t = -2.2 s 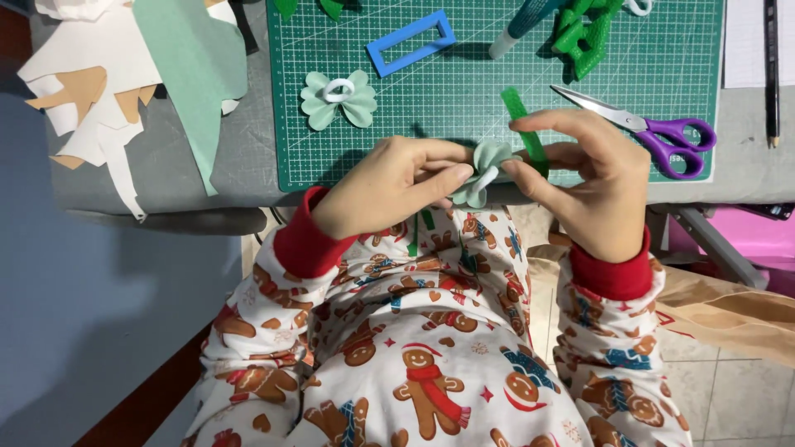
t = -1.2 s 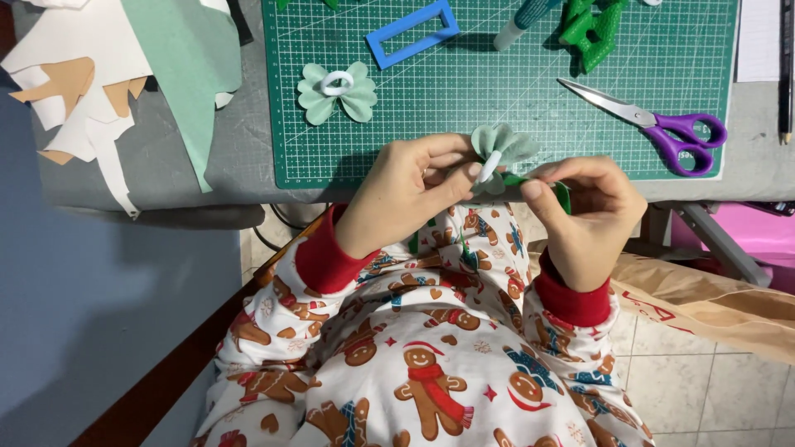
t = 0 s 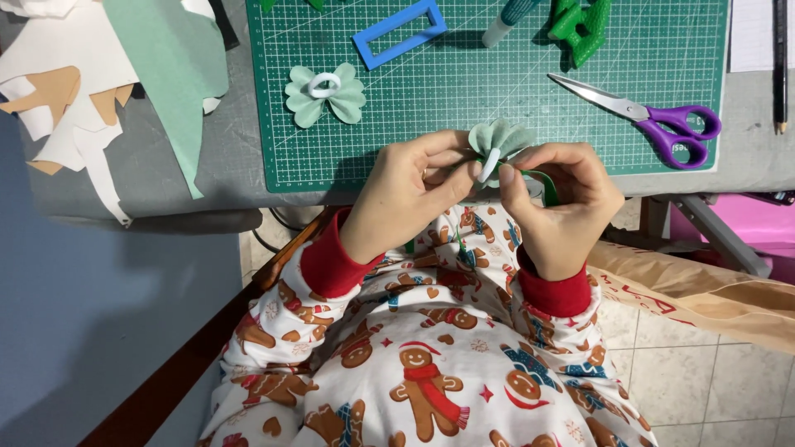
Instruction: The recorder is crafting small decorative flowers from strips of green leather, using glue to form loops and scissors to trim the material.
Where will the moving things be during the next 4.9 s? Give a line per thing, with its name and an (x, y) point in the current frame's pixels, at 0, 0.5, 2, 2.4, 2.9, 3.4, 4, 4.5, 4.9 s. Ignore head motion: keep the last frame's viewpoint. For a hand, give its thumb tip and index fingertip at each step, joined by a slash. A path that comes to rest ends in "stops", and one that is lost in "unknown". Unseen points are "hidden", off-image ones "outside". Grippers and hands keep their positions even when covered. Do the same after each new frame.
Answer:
mint green flower bow with white loop: (497, 153) (502, 151) (499, 153) (498, 153) (496, 148) (501, 157) (511, 171) (515, 167) (522, 173)
green leather strip: (544, 181) (547, 181) (546, 173) (549, 169) (540, 163) (536, 172) (503, 171) (474, 171) (503, 147)
left hand: (475, 165)/(488, 144) (483, 168)/(494, 142) (489, 165)/(494, 143) (487, 165)/(493, 145) (487, 159)/(491, 135) (486, 168)/(492, 142) (495, 184)/(498, 149) (505, 178)/(501, 152) (509, 180)/(510, 159)
right hand: (501, 159)/(527, 163) (507, 156)/(530, 165) (509, 160)/(544, 157) (514, 163)/(546, 159) (506, 155)/(548, 165) (503, 156)/(549, 158) (502, 174)/(537, 149) (501, 174)/(515, 166) (502, 178)/(513, 171)

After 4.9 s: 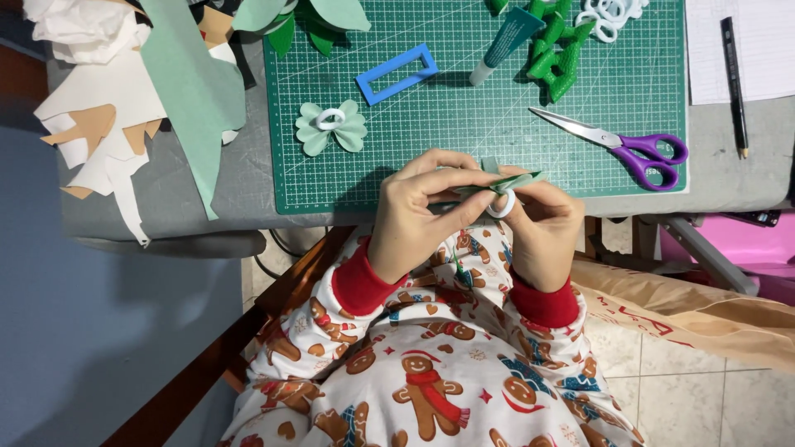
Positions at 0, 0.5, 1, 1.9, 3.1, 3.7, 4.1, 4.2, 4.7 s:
mint green flower bow with white loop: (504, 191) (513, 188) (508, 191) (506, 194) (508, 193) (507, 186) (510, 186) (512, 187) (519, 200)
green leather strip: (487, 169) (490, 168) (485, 167) (486, 169) (447, 148) (448, 162) (436, 165) (436, 165) (425, 202)
left hand: (491, 196)/(491, 178) (494, 197)/(494, 184) (491, 197)/(493, 189) (485, 204)/(482, 191) (484, 200)/(478, 193) (486, 196)/(475, 198) (492, 200)/(489, 198) (492, 201)/(492, 197) (506, 217)/(504, 211)
right hand: (489, 198)/(499, 191) (495, 200)/(505, 193) (492, 200)/(504, 195) (493, 205)/(504, 198) (495, 202)/(503, 198) (496, 195)/(514, 186) (504, 194)/(529, 179) (505, 193)/(532, 178) (503, 198)/(543, 184)

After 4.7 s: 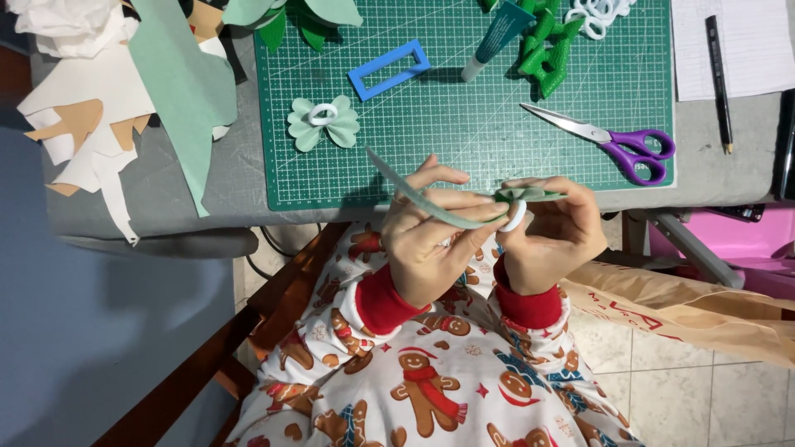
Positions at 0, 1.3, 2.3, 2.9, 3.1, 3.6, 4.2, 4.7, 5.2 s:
mint green flower bow with white loop: (519, 200) (526, 178) (512, 170) (496, 182) (495, 181) (496, 187) (502, 185) (496, 177) (496, 175)
green leather strip: (425, 202) (481, 258) (545, 192) (545, 192) (544, 194) (550, 192) (533, 186) (526, 174) (526, 170)
purple-handled scissors: (609, 138) (609, 138) (609, 138) (609, 138) (609, 138) (609, 138) (627, 141) (641, 226) (545, 260)
left hand: (507, 217)/(505, 211) (490, 226)/(519, 189) (497, 184)/(493, 172) (489, 201)/(489, 183) (491, 201)/(491, 180) (497, 200)/(501, 184) (495, 199)/(509, 182) (490, 192)/(496, 184) (494, 193)/(493, 190)
right hand: (502, 197)/(541, 183) (509, 213)/(535, 169) (508, 181)/(539, 162) (510, 186)/(562, 185) (509, 187)/(569, 196) (512, 190)/(556, 170) (683, 170)/(670, 135) (602, 257)/(625, 232) (517, 310)/(559, 266)

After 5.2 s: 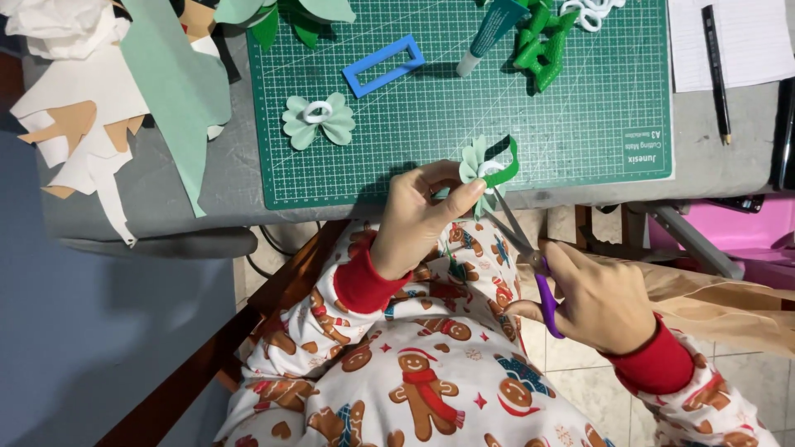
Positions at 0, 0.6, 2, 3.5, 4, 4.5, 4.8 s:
mint green flower bow with white loop: (479, 173) (489, 169) (499, 164) (485, 196) (497, 206) (484, 213) (470, 206)
green leather strip: (508, 168) (520, 170) (487, 122) (491, 127) stops
purple-handled scissors: (534, 257) (515, 235) (511, 220) (637, 157) stops
left hand: (478, 191)/(478, 188) (490, 187)/(487, 178) (501, 181)/(495, 171) (488, 218)/(498, 188) (487, 219)/(491, 201) (481, 231)/(487, 207) (480, 230)/(484, 208)
right hand: (505, 308)/(549, 263) (481, 293)/(514, 252) (475, 269)/(495, 250) (507, 215)/(519, 197) (512, 220)/(522, 207) (495, 234)/(507, 218) (496, 230)/(507, 211)

